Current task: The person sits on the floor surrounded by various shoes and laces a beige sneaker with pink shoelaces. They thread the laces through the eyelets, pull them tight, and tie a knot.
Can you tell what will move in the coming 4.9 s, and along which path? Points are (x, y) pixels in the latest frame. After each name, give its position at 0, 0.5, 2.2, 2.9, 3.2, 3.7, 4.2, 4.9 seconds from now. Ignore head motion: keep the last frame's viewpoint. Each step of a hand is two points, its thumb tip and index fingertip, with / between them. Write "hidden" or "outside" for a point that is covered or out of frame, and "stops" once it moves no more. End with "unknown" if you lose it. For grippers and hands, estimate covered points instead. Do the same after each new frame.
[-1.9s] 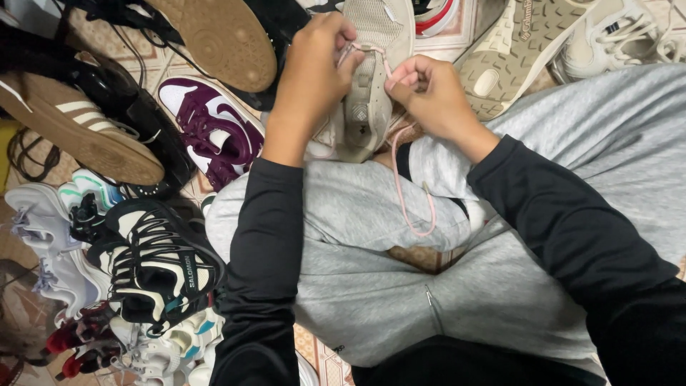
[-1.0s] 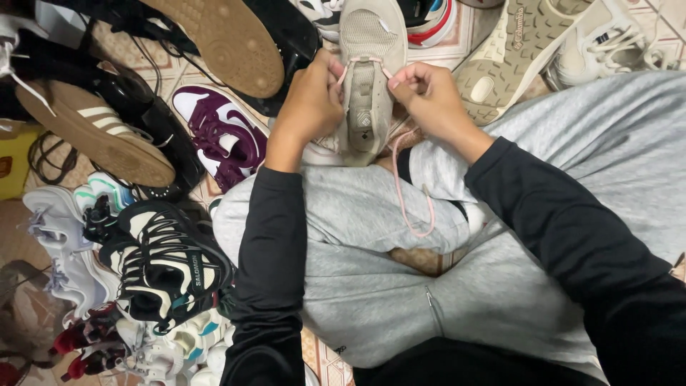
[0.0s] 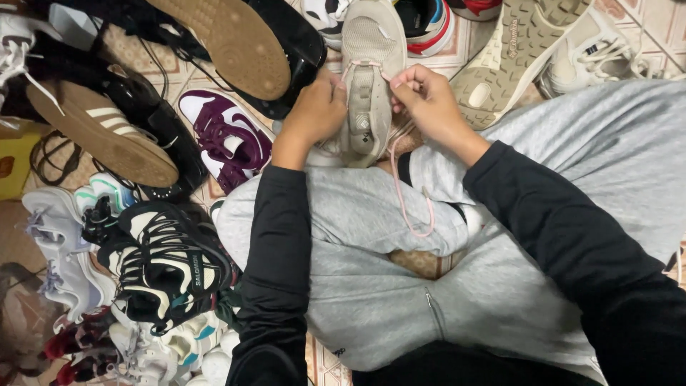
beige mesh sneaker: (370, 83) (370, 63) (370, 63) (370, 63) (370, 63) (363, 50) (363, 41) (364, 41)
pink shoelace: (374, 65) (376, 68) hidden (362, 77) (369, 20) (362, 35) (355, 31) (354, 33)
left hand: (339, 89)/(335, 87) (292, 90)/(300, 117) unknown
right hand: (395, 86)/(393, 88) (486, 73)/(449, 69) unknown

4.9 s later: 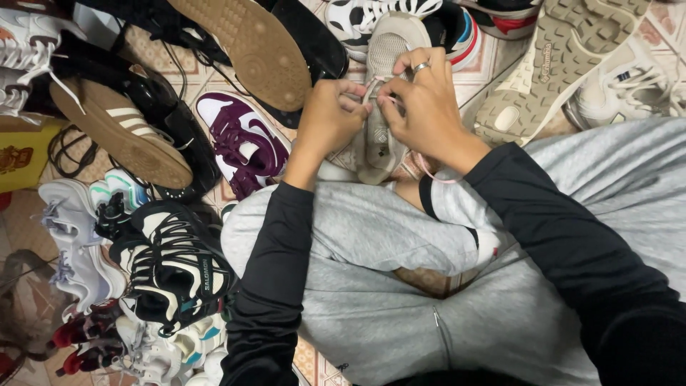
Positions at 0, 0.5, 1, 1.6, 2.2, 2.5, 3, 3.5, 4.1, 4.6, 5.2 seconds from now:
beige mesh sneaker: (386, 96) (385, 100) (383, 98) (383, 102) (383, 101) (386, 102) (386, 105) stops
pink shoelace: (375, 85) (372, 89) (371, 89) (371, 90) (370, 90) (372, 89) (366, 97) (355, 96) (312, 106) (292, 123) (300, 117)
left hand: (365, 111)/(363, 98) (355, 106)/(365, 97) (361, 102)/(364, 100) (361, 107)/(364, 100) (371, 118)/(365, 99) (362, 105)/(364, 96) (348, 100)/(351, 100) (281, 92)/(290, 90) (78, 122)/(82, 117) outside outside
right hand: (384, 97)/(387, 99) (382, 96)/(380, 93) (384, 95)/(385, 90) (378, 100)/(385, 100) (375, 102)/(383, 103) (373, 103)/(381, 102) (375, 104)/(386, 105) (376, 107)/(386, 108) (378, 112)/(386, 111) stops

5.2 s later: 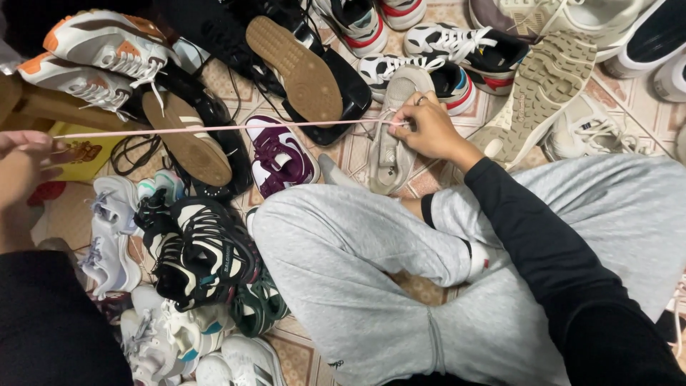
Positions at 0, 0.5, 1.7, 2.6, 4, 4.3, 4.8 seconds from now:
pink shoelace: (332, 122) (343, 123) (395, 111) (393, 118) (376, 115) (377, 116) (384, 118)
left hand: (36, 148)/(44, 140) (75, 160)/(82, 152) (386, 120)/(386, 112) (386, 125)/(381, 127) (358, 117)/(357, 117) (360, 118)/(356, 119) (371, 123)/(372, 109)
right hand: (391, 130)/(396, 129) (414, 128)/(405, 120) (406, 116)/(406, 112) (403, 122)/(397, 114) (387, 119)/(392, 121) (394, 117)/(396, 118) (403, 121)/(402, 123)

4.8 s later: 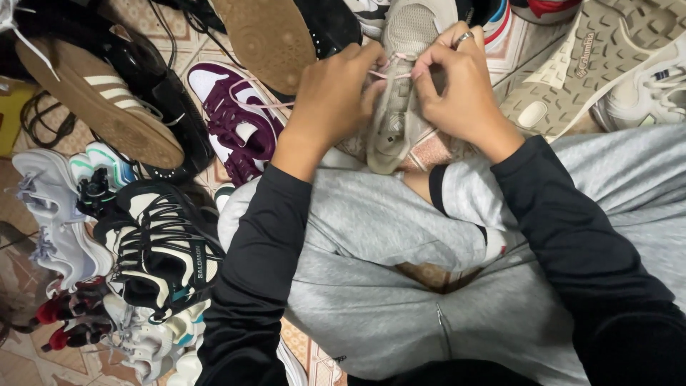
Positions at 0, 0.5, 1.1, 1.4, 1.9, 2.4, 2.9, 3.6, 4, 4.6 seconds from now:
beige mesh sneaker: (401, 84) (401, 75) (400, 71) (400, 75) (403, 75) (402, 73) (400, 72) (399, 72) (395, 74) (403, 69)
pink shoelace: (394, 73) (386, 67) (381, 67) (385, 63) (390, 67) (391, 60) (390, 54) (386, 56) (385, 62) (392, 54)
left hand: (375, 83)/(377, 63) (361, 74)/(358, 76) (346, 71)/(335, 69) (363, 74)/(375, 60) (374, 71)/(379, 67) (383, 66)/(378, 63) (372, 77)/(374, 63) (373, 70)/(367, 85) (362, 65)/(359, 84) (369, 59)/(364, 66)
right hand: (421, 73)/(421, 77) (402, 71)/(411, 75) (397, 67)/(400, 61) (388, 75)/(391, 69) (395, 76)/(398, 75) (403, 70)/(403, 66) (407, 68)/(407, 65) (399, 65)/(405, 55) (407, 61)/(401, 47) (389, 109)/(417, 79)

